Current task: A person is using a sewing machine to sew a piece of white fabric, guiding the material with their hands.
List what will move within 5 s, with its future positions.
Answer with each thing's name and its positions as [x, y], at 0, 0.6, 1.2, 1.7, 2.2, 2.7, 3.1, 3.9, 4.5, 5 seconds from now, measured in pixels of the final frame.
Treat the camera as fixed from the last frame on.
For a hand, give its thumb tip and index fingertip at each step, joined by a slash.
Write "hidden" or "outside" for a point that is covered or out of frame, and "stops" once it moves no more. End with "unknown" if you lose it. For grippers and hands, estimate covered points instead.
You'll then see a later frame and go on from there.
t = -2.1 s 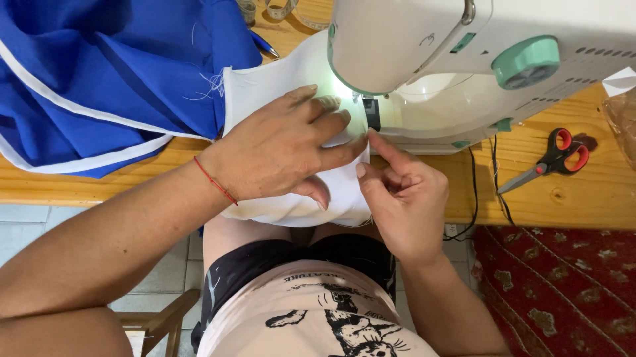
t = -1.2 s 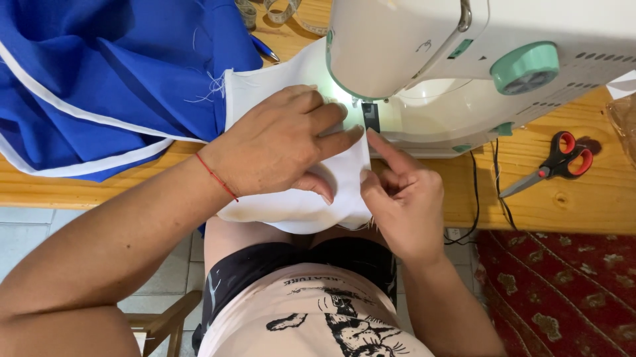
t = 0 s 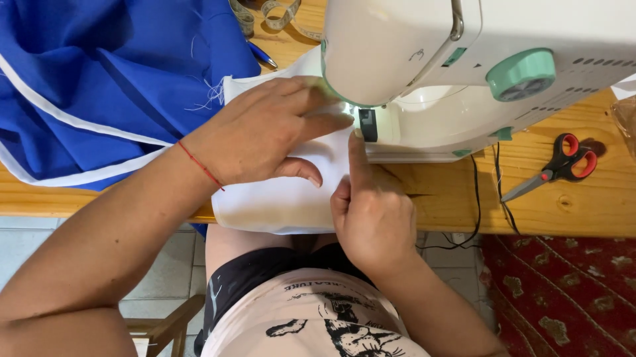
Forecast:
left hand: [326, 189]/[346, 120] [305, 185]/[348, 118] [298, 184]/[342, 119] [315, 186]/[323, 106] [312, 70]/[322, 62] [315, 66]/[319, 65] [324, 62]/[318, 57] [324, 101]/[310, 94] [336, 154]/[345, 137] [338, 162]/[347, 138]
right hand: [348, 186]/[356, 136] [348, 182]/[356, 134] [349, 178]/[357, 131] [350, 174]/[357, 126] [349, 179]/[358, 127] [356, 171]/[360, 125] [360, 167]/[359, 124] [341, 176]/[363, 151] [371, 166]/[377, 204] [355, 176]/[357, 155]

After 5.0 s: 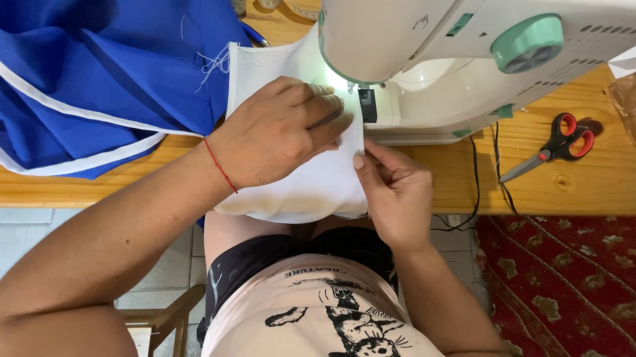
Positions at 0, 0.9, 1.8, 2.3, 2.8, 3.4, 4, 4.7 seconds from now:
left hand: [339, 143]/[348, 117] [339, 172]/[353, 125] [340, 172]/[350, 137] [317, 27]/[315, 30] [305, 51]/[315, 44] [304, 52]/[316, 44] [298, 49]/[309, 37] [309, 32]/[314, 33]
right hand: [356, 157]/[357, 136] [357, 154]/[359, 113] [354, 160]/[361, 104] [349, 163]/[357, 111] [354, 163]/[357, 111] [355, 159]/[358, 108] [359, 151]/[358, 101] [345, 143]/[359, 102]

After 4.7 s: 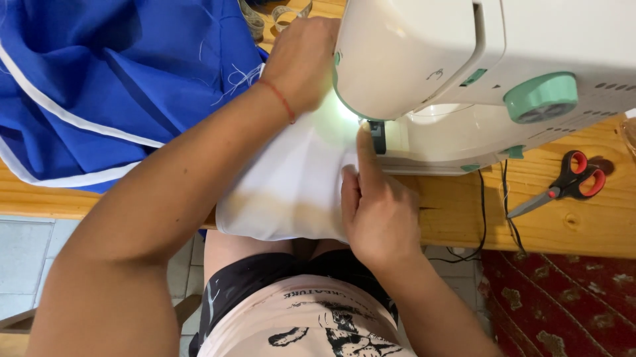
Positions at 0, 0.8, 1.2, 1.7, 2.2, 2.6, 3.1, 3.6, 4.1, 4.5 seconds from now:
left hand: [323, 60]/[327, 61] [350, 184]/[343, 146] [338, 157]/[356, 147] [335, 62]/[335, 63] [314, 84]/[327, 78] [312, 79]/[327, 74] [314, 74]/[328, 65] [315, 97]/[330, 84] [351, 173]/[346, 149] [352, 171]/[355, 151]
right hand: [351, 171]/[367, 132] [349, 176]/[371, 137] [350, 170]/[365, 133] [348, 179]/[357, 138] [356, 178]/[357, 138] [357, 172]/[360, 134] [358, 168]/[362, 131] [355, 171]/[388, 135] [366, 172]/[365, 163] [360, 176]/[371, 163]

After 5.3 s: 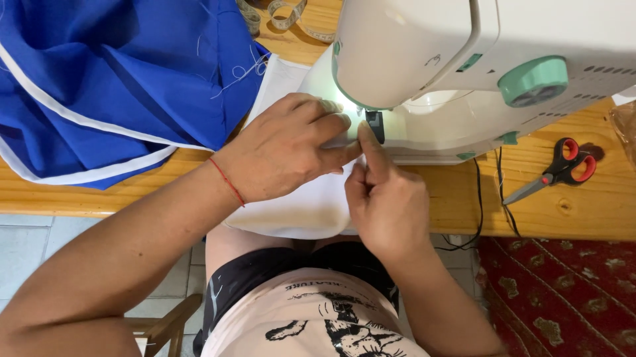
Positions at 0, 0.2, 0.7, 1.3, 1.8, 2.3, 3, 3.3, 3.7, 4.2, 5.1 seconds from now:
left hand: [350, 163]/[356, 147] [299, 112]/[331, 103] [330, 67]/[333, 62] [325, 62]/[330, 59] [322, 61]/[328, 54] [332, 53]/[328, 47] [341, 153]/[361, 135] [343, 157]/[361, 146] [345, 156]/[362, 145] [351, 159]/[359, 151] [349, 159]/[359, 151]
right hand: [361, 168]/[363, 127] [361, 174]/[362, 129] [365, 172]/[366, 127] [363, 161]/[365, 123] [363, 162]/[364, 129] [364, 158]/[366, 125] [387, 173]/[367, 171] [370, 182]/[365, 167] [367, 186]/[376, 158] [367, 181]/[378, 144] [358, 187]/[372, 147]

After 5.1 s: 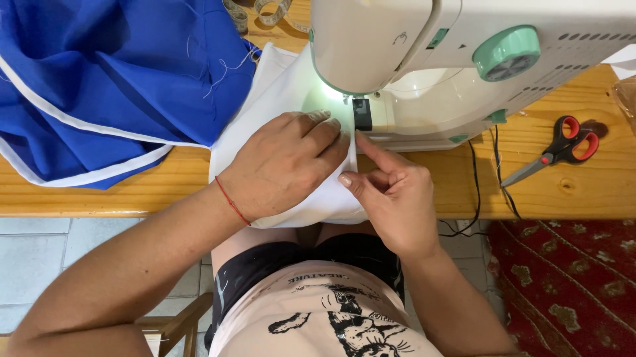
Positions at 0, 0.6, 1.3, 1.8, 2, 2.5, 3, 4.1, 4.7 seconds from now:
left hand: [330, 147]/[340, 139] [333, 146]/[341, 141] [337, 149]/[351, 129] [328, 152]/[347, 141] [327, 155]/[347, 146] [309, 149]/[332, 160] [295, 64]/[310, 61] [307, 60]/[311, 56] [302, 56]/[305, 60]
right hand: [342, 175]/[355, 135] [341, 177]/[357, 158] [342, 174]/[353, 134] [339, 178]/[353, 126] [338, 177]/[355, 125] [343, 182]/[352, 128] [342, 183]/[353, 129] [341, 178]/[352, 123] [340, 172]/[352, 118]

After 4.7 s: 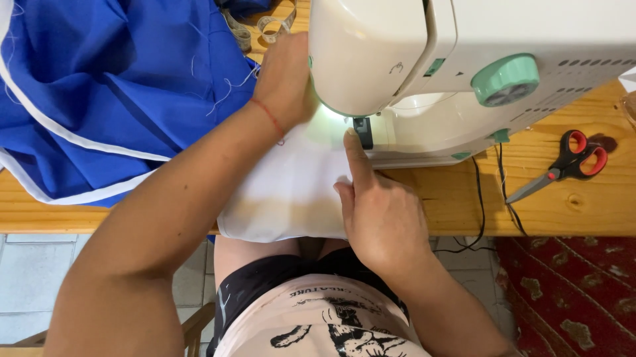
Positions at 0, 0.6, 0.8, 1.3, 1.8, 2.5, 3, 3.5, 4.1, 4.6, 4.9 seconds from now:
left hand: [303, 73]/[306, 77] [339, 178]/[341, 136] [342, 170]/[349, 136] [283, 104]/[306, 93] [311, 76]/[317, 63] [307, 76]/[312, 67] [318, 66]/[312, 62] [324, 150]/[338, 129] [322, 164]/[339, 152] stops
right hand: [340, 188]/[351, 134] [342, 184]/[362, 135] [339, 184]/[355, 133] [338, 195]/[351, 139] [334, 196]/[352, 135] [337, 188]/[351, 132] [335, 180]/[349, 127] [372, 172]/[358, 170] [348, 184]/[351, 165] [368, 182]/[370, 213] [363, 185]/[356, 209]

